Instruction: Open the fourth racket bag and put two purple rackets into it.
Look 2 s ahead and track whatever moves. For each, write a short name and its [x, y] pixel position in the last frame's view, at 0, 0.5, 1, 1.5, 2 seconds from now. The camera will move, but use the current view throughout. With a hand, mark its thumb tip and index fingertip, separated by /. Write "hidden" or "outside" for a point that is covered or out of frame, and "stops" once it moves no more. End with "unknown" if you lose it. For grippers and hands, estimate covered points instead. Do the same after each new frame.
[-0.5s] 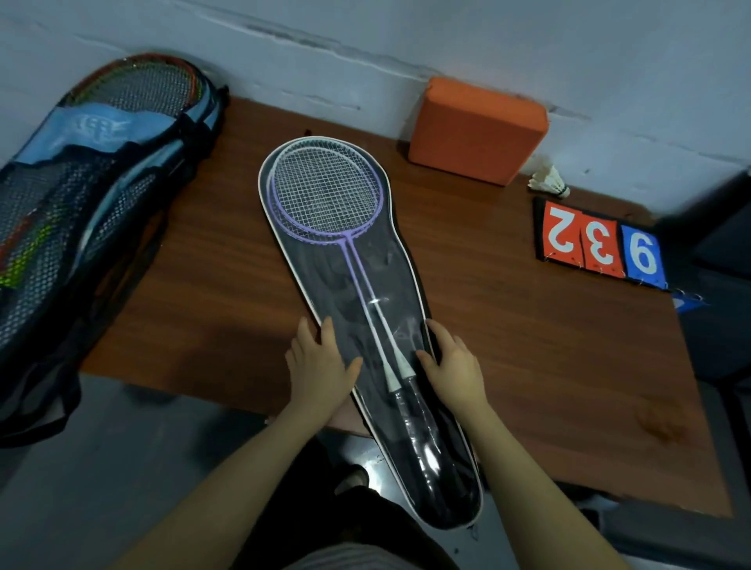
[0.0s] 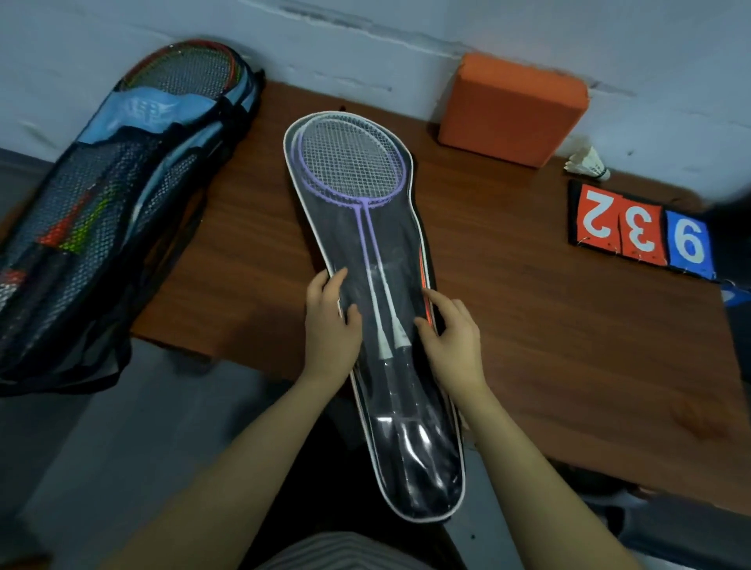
clear racket bag with two purple rackets: [378, 306] [260, 284] [11, 211] [30, 190] [29, 189]
left hand: [350, 303]/[342, 266] [232, 267]/[211, 209] outside outside [2, 171]/[7, 138]
right hand: [418, 319]/[424, 289] [309, 276]/[315, 246] [52, 198]/[68, 168] [45, 167]/[69, 144] [51, 186]/[77, 162]

